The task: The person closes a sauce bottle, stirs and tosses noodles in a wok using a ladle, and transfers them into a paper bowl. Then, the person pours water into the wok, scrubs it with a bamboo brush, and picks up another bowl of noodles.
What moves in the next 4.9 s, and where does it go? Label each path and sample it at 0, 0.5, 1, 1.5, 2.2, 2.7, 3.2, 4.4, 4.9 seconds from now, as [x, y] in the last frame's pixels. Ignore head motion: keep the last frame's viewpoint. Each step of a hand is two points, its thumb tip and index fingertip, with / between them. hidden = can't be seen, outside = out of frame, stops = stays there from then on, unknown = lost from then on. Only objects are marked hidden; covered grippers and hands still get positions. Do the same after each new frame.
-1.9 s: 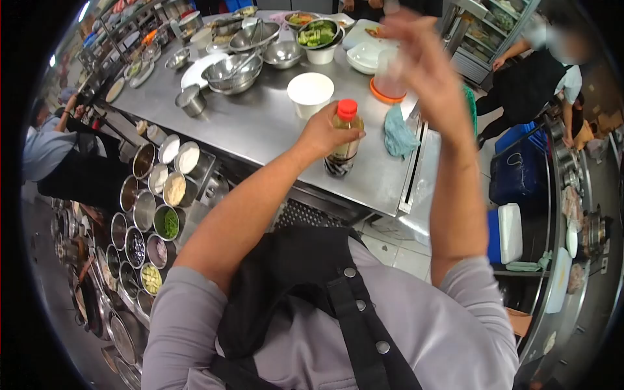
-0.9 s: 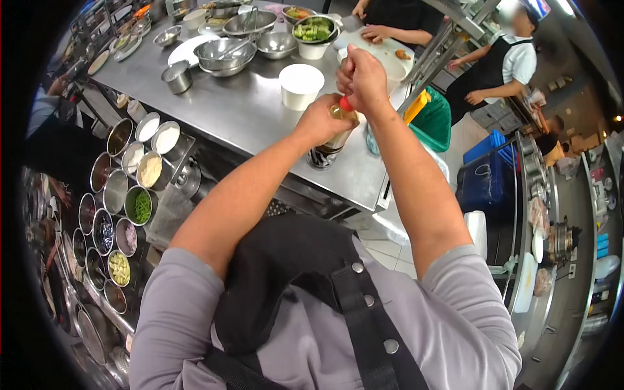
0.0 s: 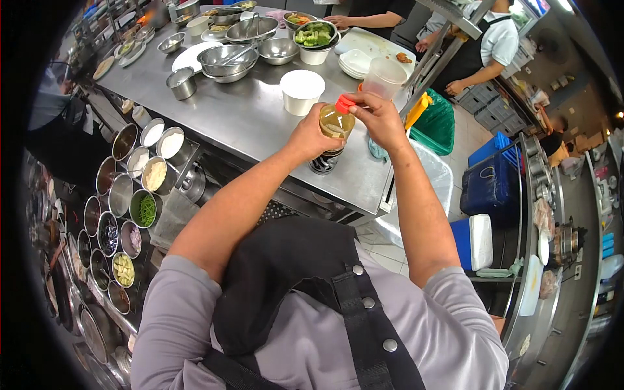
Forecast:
sauce bottle with red cap: [332, 136] [337, 138] [348, 139] [337, 143] [230, 212] hidden hidden hidden hidden
long steel ladle with wooden handle: hidden hidden hidden hidden hidden [152, 336] [152, 336] outside outside
left hand: [344, 140]/[329, 106] [349, 103]/[350, 94] [351, 100]/[356, 102] [354, 113]/[355, 101] [196, 215]/[199, 187] [189, 300]/[185, 297] [175, 366]/[171, 367] outside outside
right hand: [350, 108]/[346, 95] [348, 127]/[357, 100] [360, 114]/[352, 102] [320, 149]/[335, 119] [225, 238]/[217, 213] [218, 141]/[221, 140] [207, 221]/[206, 225] outside outside

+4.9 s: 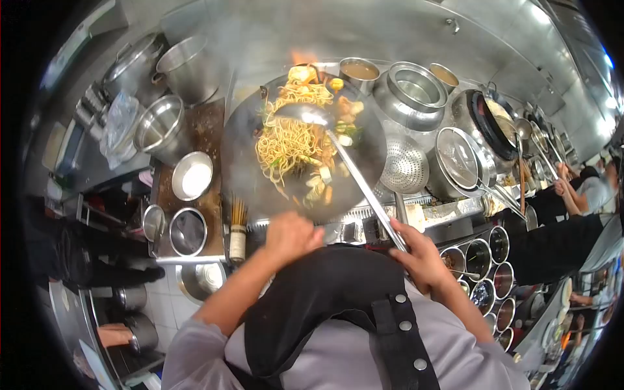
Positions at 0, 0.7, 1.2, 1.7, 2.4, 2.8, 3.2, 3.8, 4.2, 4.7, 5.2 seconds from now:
long steel ladle with wooden handle: [355, 174] [364, 128] [341, 122] [368, 183] [393, 192] [382, 147] [369, 142] [350, 128] [347, 116] [193, 52] [196, 47]
large black wok: [305, 148] [303, 115] [309, 114] [308, 125] [306, 123] [305, 116] stops
yellow stir-fried noodles with vegetables: [302, 132] [300, 128] [303, 126] [316, 140] [302, 128] [307, 120] [305, 122] [305, 126] [307, 126] [295, 125] [295, 125]
left hand: [320, 230]/[303, 233] [317, 164]/[306, 169] [318, 163]/[307, 168] [323, 173]/[307, 181] [314, 175]/[302, 179] [313, 165]/[303, 170] [313, 164]/[302, 170] [312, 165]/[300, 170] [310, 165]/[301, 170] [202, 211]/[199, 194] [159, 247]/[157, 239]
right hand: [392, 246]/[388, 215] [364, 158]/[370, 139] [352, 147]/[351, 130] [421, 242]/[412, 209] [457, 260]/[443, 221] [387, 192]/[392, 169] [365, 176]/[373, 158] [363, 160]/[363, 140] [383, 159]/[376, 136] [178, 61]/[184, 56] [190, 43]/[189, 47]

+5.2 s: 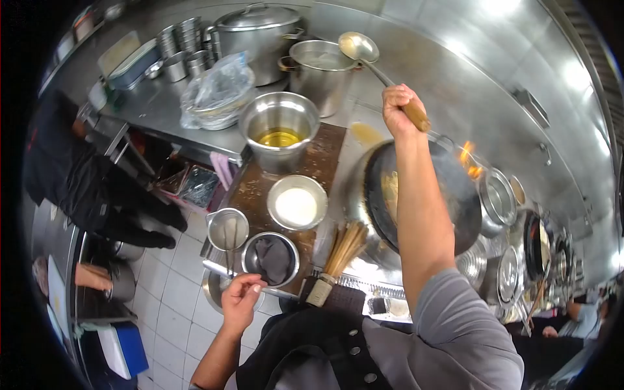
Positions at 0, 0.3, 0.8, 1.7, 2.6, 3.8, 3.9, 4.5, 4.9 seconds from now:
long steel ladle with wooden handle: [382, 78] [474, 200] [481, 237] [479, 267] [494, 281] [471, 260] [481, 252] [489, 270] [456, 284]
yellow stir-fried noodles with vegetables: [392, 195] [392, 195] [392, 195] [426, 213] [426, 211] [428, 214] [427, 216] [444, 233] [448, 231]
dark gray cloth: [271, 259] [271, 259] [271, 259] [276, 252] [350, 295] [355, 307] [350, 306] [408, 281] [423, 257]
left hand: [258, 285]/[259, 276] [300, 287]/[303, 280] [457, 286]/[464, 275] [294, 262]/[281, 244] [352, 302]/[370, 277] [363, 307]/[373, 295] [356, 304]/[365, 294] [408, 264]/[420, 267] [432, 242]/[427, 242]
right hand: [403, 82]/[404, 88] [487, 210]/[484, 208] [478, 257]/[479, 241] [496, 302]/[494, 283] [495, 315]/[499, 295] [476, 287]/[476, 268] [483, 282]/[485, 264] [493, 310]/[501, 292] [442, 334]/[451, 319]

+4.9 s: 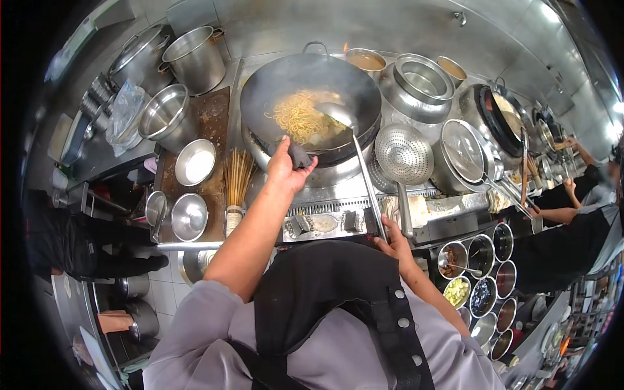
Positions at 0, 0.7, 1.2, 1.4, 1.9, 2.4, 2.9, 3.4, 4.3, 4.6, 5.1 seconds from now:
long steel ladle with wooden handle: [365, 174] [354, 162] [347, 161] [340, 158] [358, 173] [361, 174] [365, 151] [382, 129] [349, 106] [336, 145] [356, 169]
large black wok: [311, 103] [310, 110] [313, 109] [307, 136] [308, 139] [308, 135] [308, 124] [309, 102] [309, 100] [310, 103] [310, 111]
yellow stir-fried noodles with vegetables: [306, 117] [314, 108] [315, 111] [311, 99] [314, 97] [306, 104] [302, 115] [306, 109] [303, 110] [307, 114] [320, 112]
dark gray cloth: [296, 155] [303, 174] [301, 178] [293, 228] [290, 230] [291, 229] [292, 208] [298, 158] [298, 158] [296, 158] [307, 170]
left hand: [286, 134]/[292, 139] [303, 156]/[303, 157] [303, 161]/[300, 165] [297, 204]/[294, 204] [293, 205]/[290, 205] [293, 205]/[292, 200] [295, 189]/[292, 188] [298, 141]/[297, 142] [299, 140]/[299, 141] [298, 139]/[297, 142] [307, 155]/[306, 156]
right hand: [375, 239]/[382, 217] [392, 214]/[388, 189] [384, 212]/[379, 186] [378, 217]/[374, 187] [396, 234]/[395, 204] [403, 237]/[401, 206] [381, 240]/[388, 214] [378, 174]/[388, 154] [354, 137]/[358, 118] [375, 185]/[364, 160] [400, 221]/[393, 194]

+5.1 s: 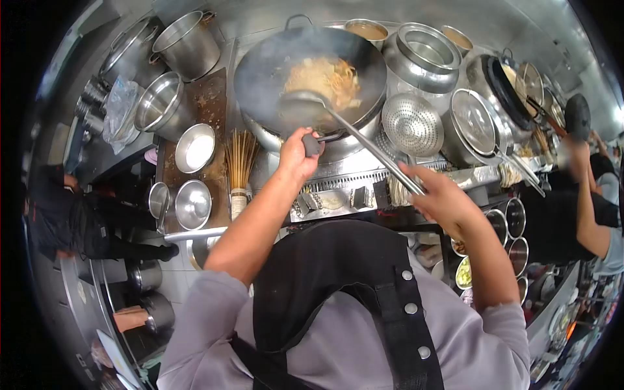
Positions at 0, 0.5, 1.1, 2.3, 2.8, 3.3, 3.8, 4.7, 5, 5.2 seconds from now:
long steel ladle with wooden handle: [363, 142] [354, 140] [354, 127] [344, 82] [385, 139] [390, 144] [363, 147] [349, 164] [346, 173] [353, 174]
large black wok: [310, 84] [313, 86] [310, 90] [307, 73] [311, 83] [318, 108] [306, 104] [293, 71] stops
yellow stir-fried noodles with vegetables: [321, 84] [319, 92] [319, 78] [306, 85] [326, 95] [319, 70] [301, 69] [291, 81] stops
dark gray cloth: [311, 145] [309, 150] [306, 178] [301, 135] [302, 146] [302, 203] [296, 202] [296, 134] stops
left hand: [310, 130]/[309, 131] [308, 129]/[306, 132] [307, 157]/[306, 158] [300, 115]/[297, 118] [303, 123]/[302, 123] [305, 179]/[302, 180] [296, 172]/[295, 172] [293, 114]/[291, 115] stops
right hand: [413, 198]/[404, 169] [395, 191]/[387, 159] [388, 182]/[385, 152] [350, 113]/[352, 97] [450, 215]/[439, 174] [433, 213]/[430, 177] [408, 218]/[404, 182] [355, 230]/[366, 207] [356, 239]/[364, 214] [377, 245]/[384, 217]

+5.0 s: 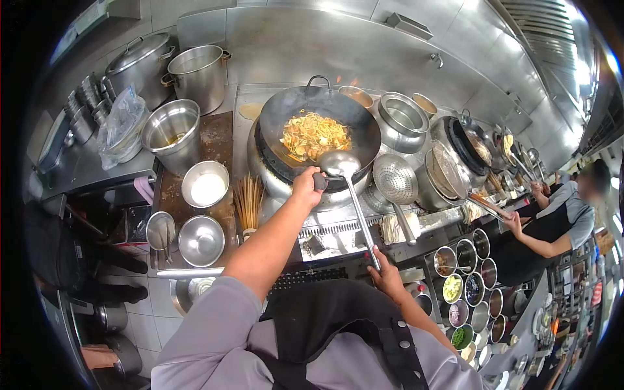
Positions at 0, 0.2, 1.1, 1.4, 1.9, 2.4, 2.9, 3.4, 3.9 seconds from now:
long steel ladle with wooden handle: [360, 214] [373, 213] [372, 158] [365, 148] [351, 144] [356, 167] [377, 182] [386, 185] [386, 183]
large black wok: [320, 132] [320, 131] [346, 133] [348, 131] [345, 129] [344, 129] [358, 141] stops
yellow stir-fried noodles with vegetables: [315, 136] [315, 136] [326, 139] [323, 140] [323, 141] [328, 141] [350, 136] [355, 143] [356, 139]
dark gray cloth: [320, 181] [319, 181] [315, 181] [316, 181] [315, 182] [315, 180] [332, 208] [331, 199] [330, 203]
left hand: [318, 165]/[314, 165] [318, 165]/[315, 166] [318, 165]/[315, 167] [318, 164]/[315, 166] [318, 165]/[316, 167] [317, 163]/[315, 165] [333, 194]/[330, 194] [332, 182]/[330, 184] [331, 187]/[328, 189]
right hand: [370, 267]/[376, 246] [395, 263]/[398, 243] [385, 184]/[381, 172] [367, 172]/[367, 162] [364, 164]/[359, 156] [383, 198]/[374, 180] [407, 222]/[401, 204] [415, 226]/[408, 208] [410, 223]/[405, 206]

